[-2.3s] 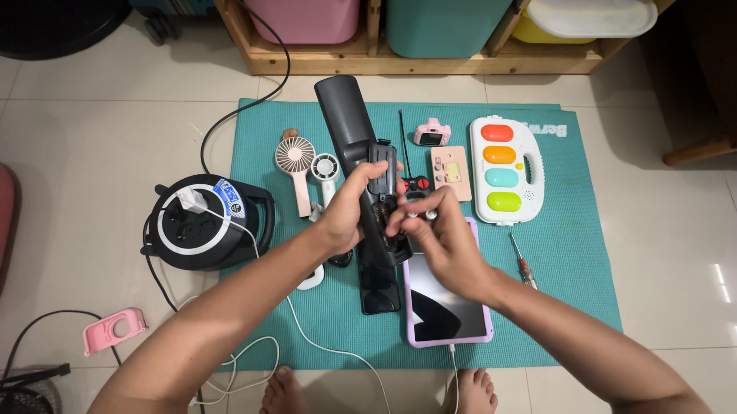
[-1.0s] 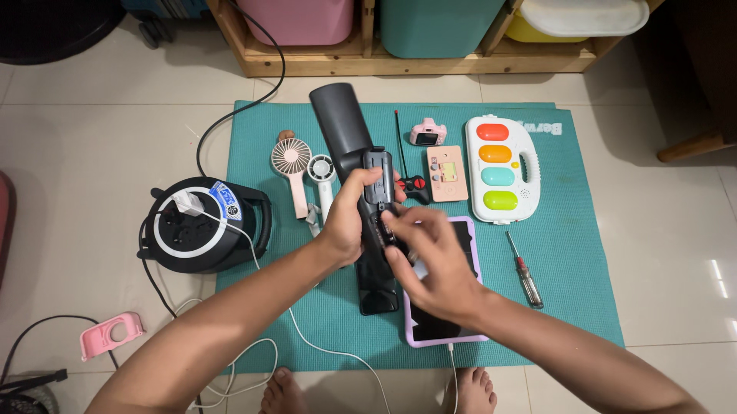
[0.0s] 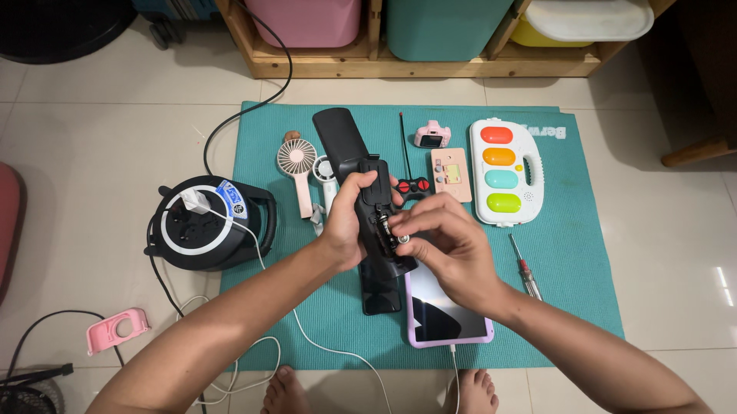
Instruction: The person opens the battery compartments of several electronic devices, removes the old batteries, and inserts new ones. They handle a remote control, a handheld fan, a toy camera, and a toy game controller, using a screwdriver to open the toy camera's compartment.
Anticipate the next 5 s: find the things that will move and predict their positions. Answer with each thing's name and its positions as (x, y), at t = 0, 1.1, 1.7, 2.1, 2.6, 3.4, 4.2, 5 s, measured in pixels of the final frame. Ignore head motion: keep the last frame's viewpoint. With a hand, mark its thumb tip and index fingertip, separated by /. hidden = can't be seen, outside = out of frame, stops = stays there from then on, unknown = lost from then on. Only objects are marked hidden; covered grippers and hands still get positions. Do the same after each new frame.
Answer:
large black TV remote: (364, 193) (359, 196) (372, 203) (375, 205) (356, 191) (374, 197) (394, 197) (392, 190)
black battery cover: (374, 183) (373, 188) (385, 201) (394, 204) (374, 233) (393, 245) hidden hidden
small cylindrical battery: (385, 230) (375, 239) (381, 252) (384, 260) hidden hidden hidden hidden
small cylindrical battery: (398, 238) (384, 240) (390, 251) (392, 259) hidden hidden hidden hidden
left hand: (367, 175)/(389, 184) (366, 182)/(387, 191) (378, 198)/(402, 217) (362, 183)/(406, 206) (321, 159)/(384, 181) (370, 176)/(403, 170) (391, 169)/(407, 177) (411, 193)/(388, 169)
right hand: (400, 249)/(399, 233) (387, 272)/(395, 257) (386, 280)/(401, 218) (411, 197)/(402, 157) (400, 276)/(379, 250) (396, 269)/(390, 247) (395, 269)/(389, 248) (407, 260)/(416, 217)

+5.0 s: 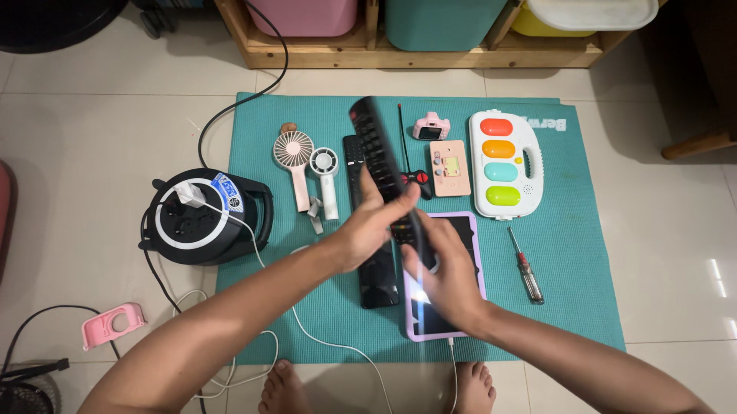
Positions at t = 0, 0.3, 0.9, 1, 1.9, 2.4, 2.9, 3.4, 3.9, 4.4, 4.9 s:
large black TV remote: (391, 184) (382, 195) (385, 199) (384, 199) (378, 208) (389, 197) (383, 188) (383, 183) (379, 190) (386, 204) (380, 204)
black battery cover: hidden (388, 239) (387, 244) (387, 244) (396, 236) (402, 194) (391, 181) (392, 183) (382, 177) (393, 194) (390, 201)
small cylindrical battery: hidden hidden hidden hidden (380, 243) (383, 251) (385, 244) (386, 244) (383, 238) (385, 258) hidden
small cylindrical battery: hidden hidden hidden hidden (388, 243) (391, 252) (392, 244) (400, 245) (390, 238) (394, 258) hidden
left hand: (410, 187)/(388, 162) (367, 157)/(415, 177) (365, 165)/(404, 172) (366, 167)/(401, 171) (363, 170)/(390, 178) (403, 193)/(408, 179) (392, 181)/(395, 164) (394, 183)/(391, 168) (386, 174)/(399, 172) (394, 195)/(397, 186) (392, 202)/(388, 186)
right hand: (406, 255)/(416, 211) (383, 296)/(394, 228) (395, 285)/(396, 236) (393, 282)/(394, 236) (400, 244)/(398, 224) (422, 204)/(430, 186) (406, 258)/(399, 221) (415, 262)/(412, 231) (430, 227)/(414, 206) (395, 281)/(390, 249) (394, 283)/(396, 257)

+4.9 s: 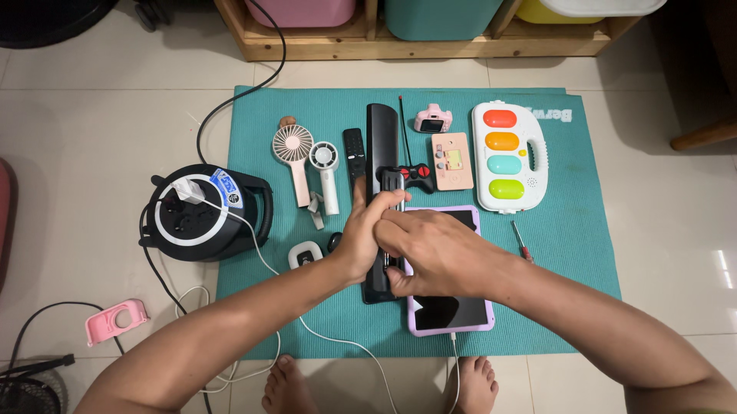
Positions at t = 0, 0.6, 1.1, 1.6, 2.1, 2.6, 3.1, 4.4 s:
large black TV remote: (382, 195) (389, 199) (390, 199) (398, 197) (412, 203) (420, 225) (419, 244) (403, 177)
black battery cover: (393, 192) (401, 195) (401, 197) (404, 188) (421, 192) hidden hidden (412, 172)
small cylindrical battery: hidden hidden hidden (391, 249) (381, 253) (364, 245) (369, 246) (391, 230)
small cylindrical battery: hidden hidden hidden (399, 250) (391, 259) hidden hidden (399, 232)
left hand: (394, 192)/(390, 177) (400, 194)/(398, 189) (400, 202)/(397, 191) (404, 181)/(432, 197) (419, 176)/(441, 201) (426, 193)/(446, 218) (408, 241)/(426, 240) (412, 162)/(424, 156)
right hand: (396, 275)/(398, 249) (399, 279)/(401, 255) (398, 273)/(393, 253) (448, 214)/(437, 208) (414, 292)/(385, 254) (387, 274)/(360, 250) (380, 285)/(357, 260) (428, 217)/(433, 197)

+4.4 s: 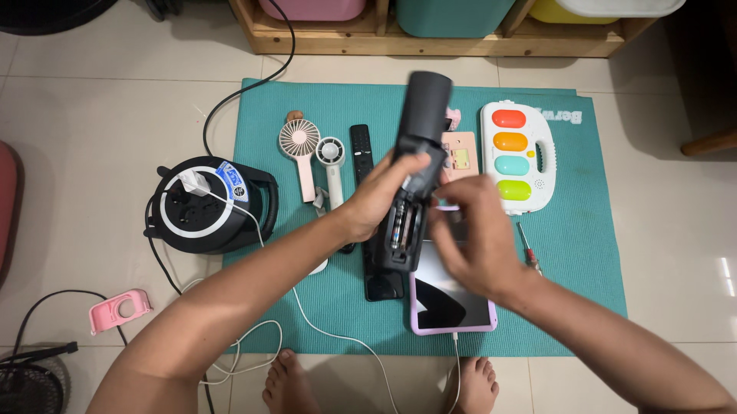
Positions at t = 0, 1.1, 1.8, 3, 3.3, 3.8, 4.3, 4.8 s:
large black TV remote: (412, 173) (391, 163) (396, 157) (382, 153) (384, 154) (385, 154) (386, 147) (393, 157)
black battery cover: (421, 168) (400, 161) (406, 172) (392, 159) (394, 160) (397, 163) (400, 159) (403, 176)
small cylindrical battery: (398, 225) hidden hidden (399, 214) (400, 217) (403, 221) (405, 212) (405, 219)
left hand: (423, 157)/(434, 152) (394, 149)/(403, 138) (403, 164)/(407, 133) (384, 152)/(391, 134) (385, 153)/(392, 133) (388, 159)/(394, 136) (391, 154)/(400, 130) (400, 169)/(404, 139)
right hand: (437, 213)/(443, 193) (413, 235)/(405, 205) (413, 211)/(399, 214) (406, 230)/(406, 199) (407, 232)/(407, 204) (410, 233)/(408, 203) (417, 212)/(425, 185) (407, 207)/(402, 217)

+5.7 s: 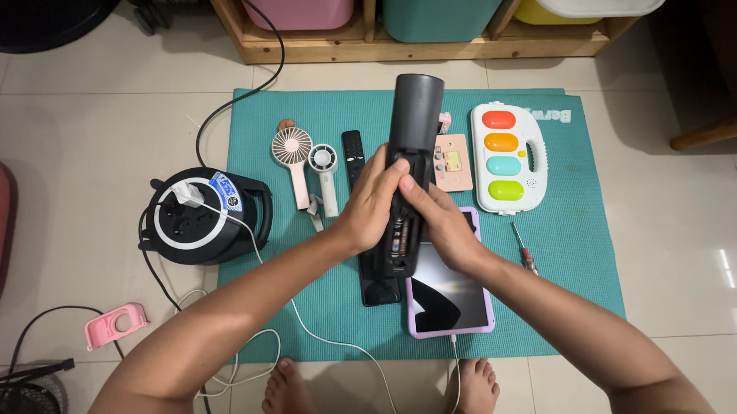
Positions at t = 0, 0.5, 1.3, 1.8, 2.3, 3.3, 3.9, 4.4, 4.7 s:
large black TV remote: (408, 176) (453, 148) (439, 156) (431, 167) (441, 158) (450, 158) (368, 166) (386, 221) (391, 223)
black battery cover: (412, 174) (460, 162) (443, 177) (436, 185) (456, 169) (472, 166) (375, 172) (401, 243) (403, 252)
small cylindrical battery: (396, 236) (417, 211) hidden hidden hidden (424, 203) (408, 194) (395, 186) (398, 195)
small cylindrical battery: (404, 237) (425, 213) hidden hidden hidden hidden hidden (443, 184) hidden
left hand: (400, 161)/(411, 155) (415, 197)/(429, 182) (404, 191)/(420, 188) (399, 200)/(409, 209) (415, 199)/(419, 197) (424, 206)/(427, 186) (354, 139)/(363, 137) (397, 218)/(379, 159) (410, 225)/(392, 164)
right hand: (411, 182)/(392, 193) (450, 165)/(435, 151) (429, 185)/(420, 169) (421, 189)/(415, 177) (446, 173)/(431, 159) (466, 165)/(431, 171) (497, 193)/(510, 176) (416, 182)/(417, 158) (415, 182)/(401, 179)

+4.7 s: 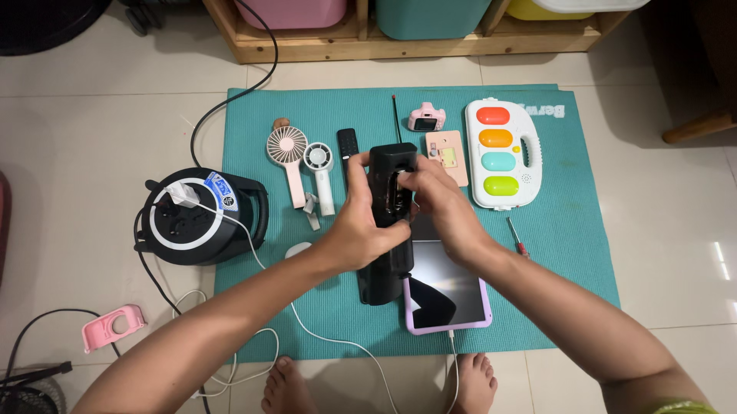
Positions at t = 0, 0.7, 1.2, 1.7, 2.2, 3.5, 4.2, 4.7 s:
large black TV remote: (387, 221) (386, 220) (385, 222) (384, 224) (380, 227) (382, 241) (375, 243) (384, 193)
black battery cover: (400, 250) (404, 251) (401, 253) (396, 251) (398, 246) (388, 207) (387, 209) hidden
small cylindrical battery: (394, 193) (399, 197) (398, 200) (401, 203) (395, 183) (430, 195) (431, 193) hidden
left hand: (406, 223)/(386, 161) (412, 224)/(390, 163) (415, 226)/(389, 175) (406, 228)/(385, 176) (404, 218)/(378, 168) (408, 220)/(393, 181) (408, 213)/(399, 190) (382, 225)/(414, 225)
right hand: (410, 180)/(396, 176) (415, 177)/(403, 180) (411, 180)/(410, 192) (422, 194)/(409, 190) (394, 194)/(403, 180) (394, 193)/(393, 172) (402, 196)/(393, 177) (395, 196)/(397, 214)

